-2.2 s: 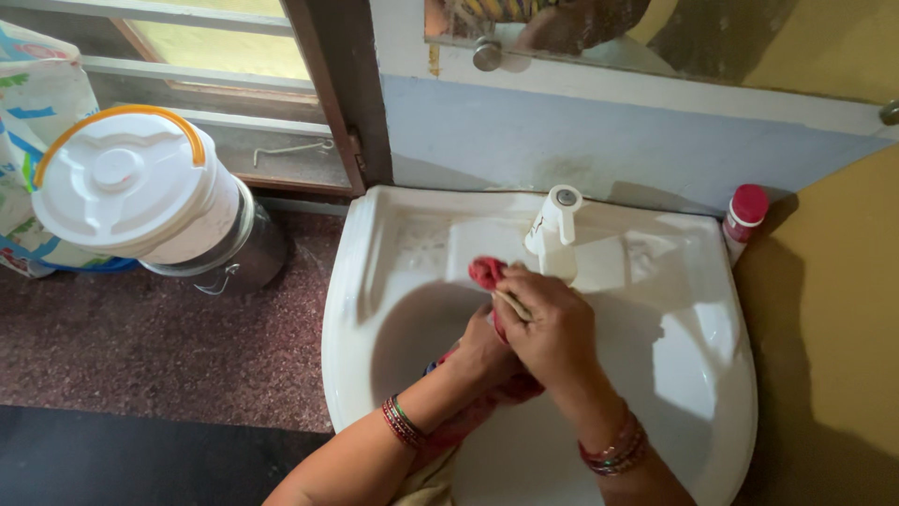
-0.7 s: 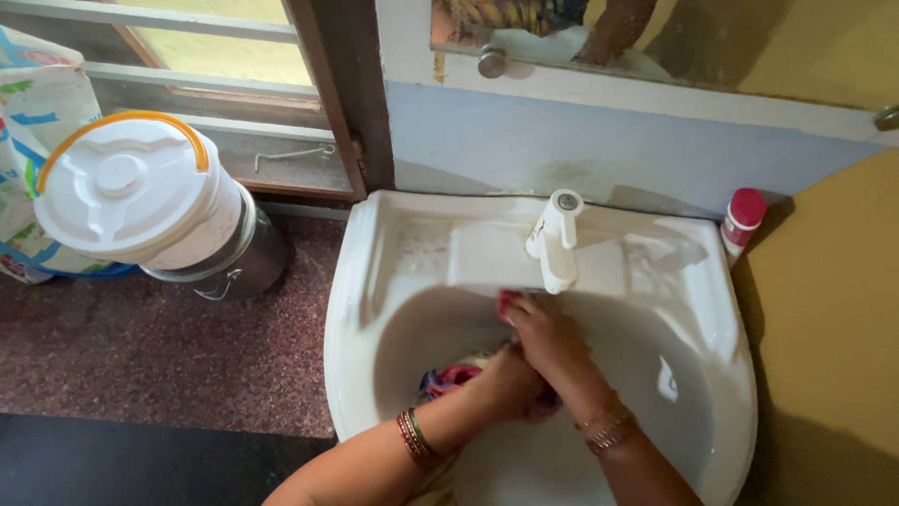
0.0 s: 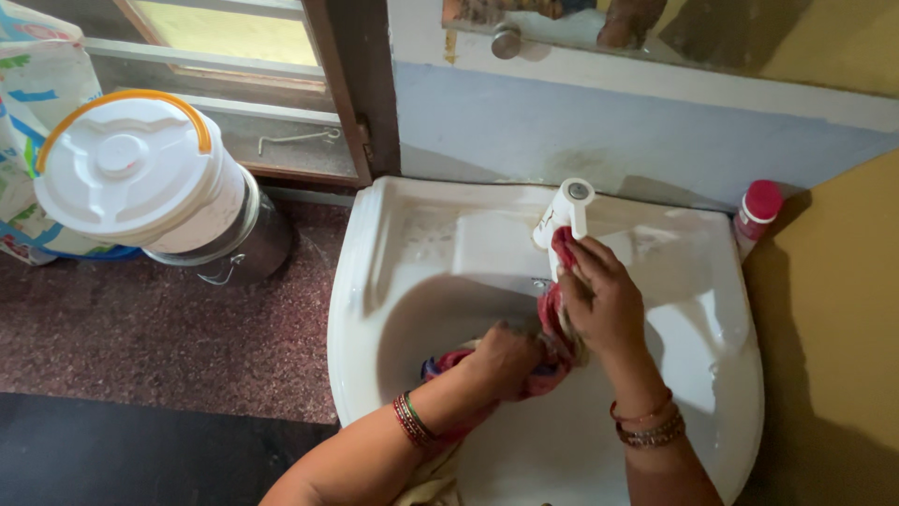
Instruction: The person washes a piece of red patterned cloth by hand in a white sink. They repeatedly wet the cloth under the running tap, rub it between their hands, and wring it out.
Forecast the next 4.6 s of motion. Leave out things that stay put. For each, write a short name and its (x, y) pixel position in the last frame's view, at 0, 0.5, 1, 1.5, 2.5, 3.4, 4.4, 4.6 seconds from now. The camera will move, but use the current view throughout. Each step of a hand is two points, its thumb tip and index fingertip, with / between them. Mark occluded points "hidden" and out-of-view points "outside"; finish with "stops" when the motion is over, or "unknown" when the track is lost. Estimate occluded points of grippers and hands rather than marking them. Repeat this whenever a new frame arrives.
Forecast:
red and beige patterned cloth: (548, 365) (538, 376) (549, 360) (544, 364) (549, 355) (558, 353) (546, 372) (529, 389)
right hand: (562, 272)/(567, 240) (545, 314)/(549, 284) (600, 298)/(589, 283) (549, 284)/(550, 266) (593, 237)/(572, 226) (579, 225)/(577, 220) (545, 285)/(546, 275) (499, 312)/(495, 297)

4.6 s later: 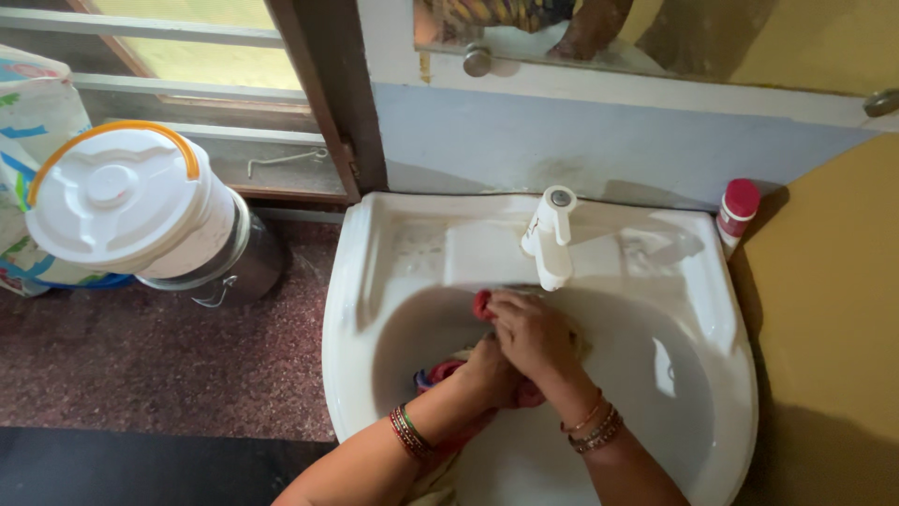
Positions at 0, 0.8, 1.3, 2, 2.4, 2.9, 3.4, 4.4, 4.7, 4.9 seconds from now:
red and beige patterned cloth: (525, 392) (543, 364) (544, 365) (543, 367) (538, 371) (542, 366) (547, 357) (568, 355) stops
right hand: (494, 315)/(489, 300) (548, 287)/(554, 279) (546, 286)/(544, 272) (550, 287)/(539, 277) (542, 333)/(520, 319) (543, 291)/(539, 273) (570, 263)/(565, 234) (560, 209)/(558, 185) (558, 186)/(553, 183) (576, 179)/(570, 178)

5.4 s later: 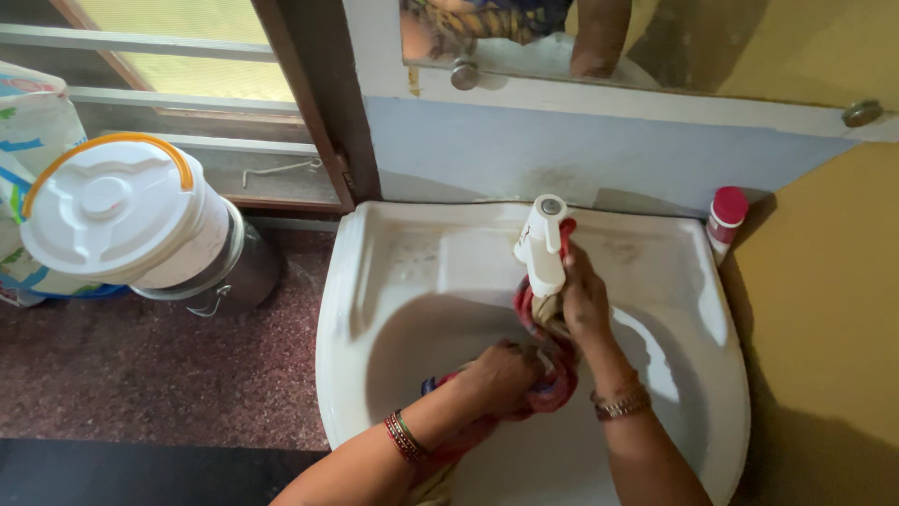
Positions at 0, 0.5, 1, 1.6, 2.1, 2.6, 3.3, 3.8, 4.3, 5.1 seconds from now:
red and beige patterned cloth: (556, 371) (539, 396) (524, 399) (525, 403) (550, 380) (548, 378) (550, 384) (557, 384) (557, 388) (540, 391)
left hand: (524, 411)/(539, 379) (542, 395)/(560, 374) (525, 400)/(548, 374) (524, 411)/(541, 378) (519, 410)/(528, 377) (521, 413)/(543, 380) (519, 412)/(523, 384) (520, 413)/(524, 381) stops
right hand: (573, 258)/(560, 244) (502, 305)/(508, 290) (516, 249)/(527, 236) (490, 276)/(499, 256) (556, 292)/(553, 265) (571, 284)/(555, 255) (577, 317)/(555, 269) (562, 284)/(565, 249) (560, 282)/(557, 256) (526, 290)/(523, 267)

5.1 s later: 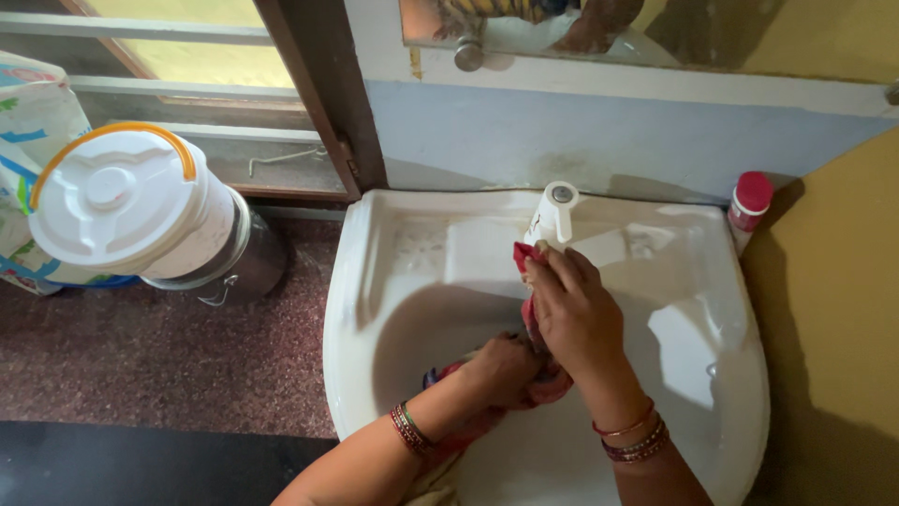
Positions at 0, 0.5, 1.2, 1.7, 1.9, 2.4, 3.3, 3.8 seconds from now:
red and beige patterned cloth: (548, 382) (553, 366) (562, 356) (557, 361) (555, 368) (515, 399) (523, 399) (543, 383)
left hand: (528, 399)/(536, 367) (533, 396)/(547, 366) (531, 401)/(533, 370) (526, 398)/(535, 373) (527, 399)/(540, 371) (542, 373)/(560, 349) (540, 391)/(550, 365) (533, 395)/(543, 376)
right hand: (532, 281)/(529, 257) (596, 271)/(593, 250) (585, 201)/(578, 182) (547, 260)/(554, 229) (554, 270)/(556, 242) (506, 293)/(493, 278) (498, 271)/(497, 248) (545, 338)/(548, 313)

